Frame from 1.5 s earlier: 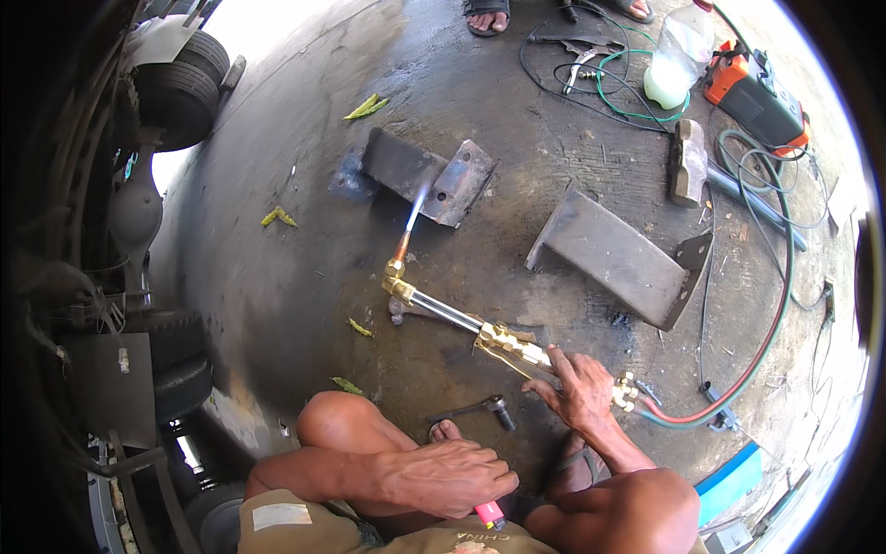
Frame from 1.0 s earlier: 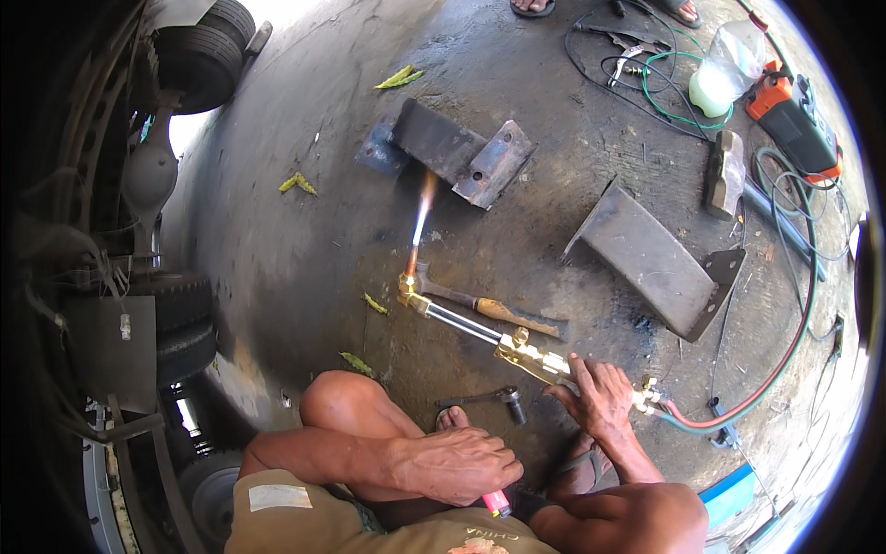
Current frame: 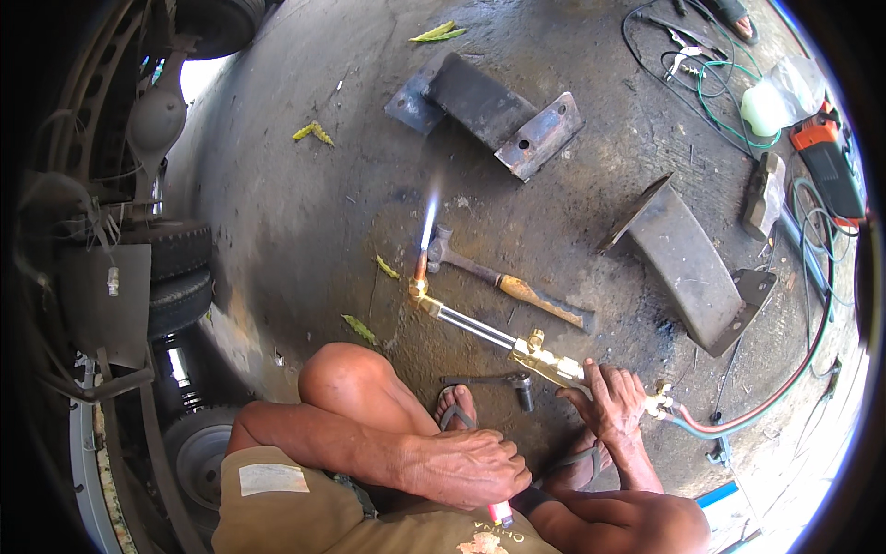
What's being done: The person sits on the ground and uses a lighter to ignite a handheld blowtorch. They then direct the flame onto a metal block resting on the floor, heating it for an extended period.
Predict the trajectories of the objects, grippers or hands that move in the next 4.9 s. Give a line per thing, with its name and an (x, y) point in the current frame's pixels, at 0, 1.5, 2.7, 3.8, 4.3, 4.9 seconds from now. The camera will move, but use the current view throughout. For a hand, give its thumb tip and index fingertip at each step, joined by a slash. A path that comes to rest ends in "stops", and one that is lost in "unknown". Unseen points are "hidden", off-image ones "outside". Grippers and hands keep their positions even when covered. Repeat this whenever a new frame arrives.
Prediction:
brass cutting torch: (530, 353) (525, 356) (527, 355) (590, 278) (616, 260) (616, 250)
pink lighter: (500, 511) (496, 516) (498, 517) (506, 516) (496, 524) (486, 535)
left hand: (494, 489)/(499, 472) (493, 489)/(495, 475) (493, 491)/(498, 475) (499, 498)/(507, 489) (486, 509)/(497, 501) (480, 518)/(489, 510)
right hand: (566, 396)/(590, 361) (566, 391)/(582, 360) (566, 393)/(581, 361) (606, 323)/(600, 335) (633, 303)/(603, 315) (638, 292)/(603, 305)

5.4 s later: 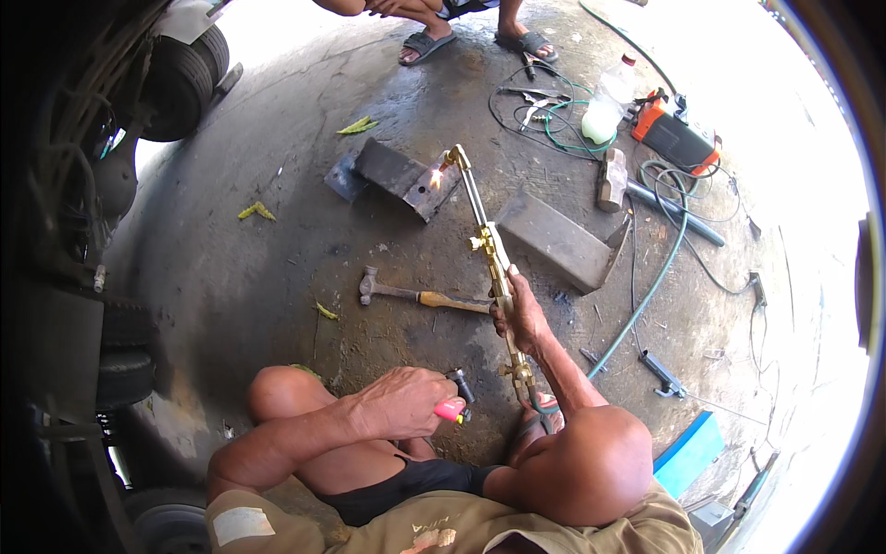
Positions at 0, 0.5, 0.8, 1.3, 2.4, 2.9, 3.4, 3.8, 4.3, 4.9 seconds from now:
pink lighter: (447, 411) (464, 355) (468, 362) (469, 366) (467, 359) (467, 357) (456, 261) (469, 234) (464, 234) (448, 245)
left hand: (439, 410)/(439, 403) (484, 352)/(493, 355) (488, 362)/(495, 370) (488, 362)/(491, 379) (487, 353)/(490, 374) (486, 354)/(487, 375) (471, 246)/(454, 263) (477, 227)/(465, 249) (472, 226)/(461, 246) (467, 228)/(453, 257)

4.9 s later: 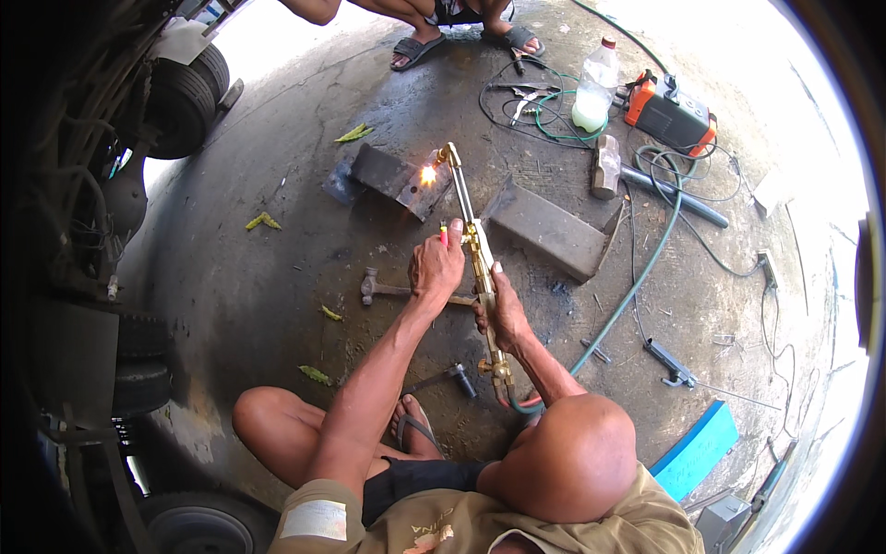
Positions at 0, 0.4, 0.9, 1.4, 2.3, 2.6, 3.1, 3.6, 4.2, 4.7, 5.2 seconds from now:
pink lighter: (444, 238) (439, 300) (470, 361) (474, 367) (473, 361) (468, 358) (459, 358) (358, 330) (350, 303) (344, 302) (343, 306)
left hand: (462, 220)/(451, 249) (455, 286)/(455, 323) (486, 355)/(491, 371) (489, 358)/(494, 378) (489, 352)/(494, 374) (485, 346)/(493, 370) (474, 344)/(482, 363) (397, 321)/(388, 289) (363, 303)/(348, 279) (358, 302)/(342, 283) (360, 305)/(343, 285)

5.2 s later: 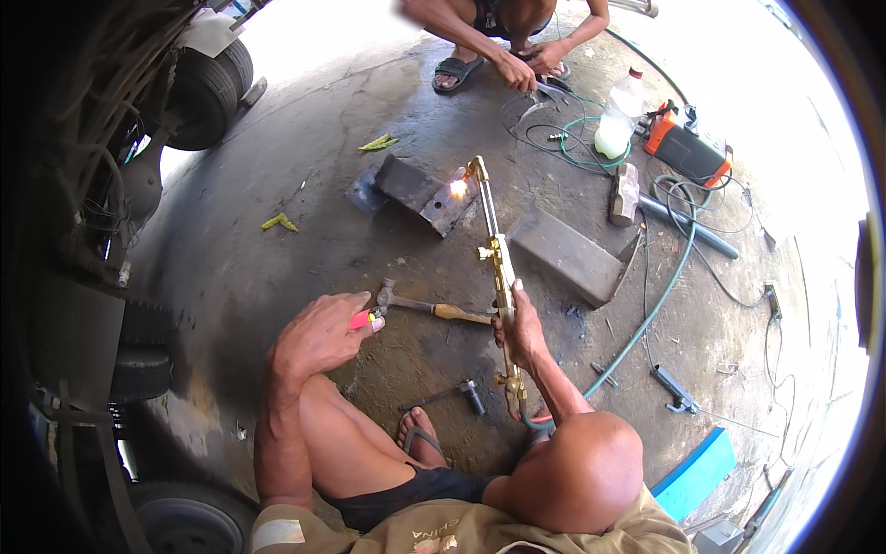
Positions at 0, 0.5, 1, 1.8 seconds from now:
brass cutting torch: (500, 260) (497, 264) (495, 274) (491, 276)
right hand: (520, 279)/(498, 303) (518, 282)/(492, 307) (516, 293)/(492, 318) (513, 294)/(490, 322)

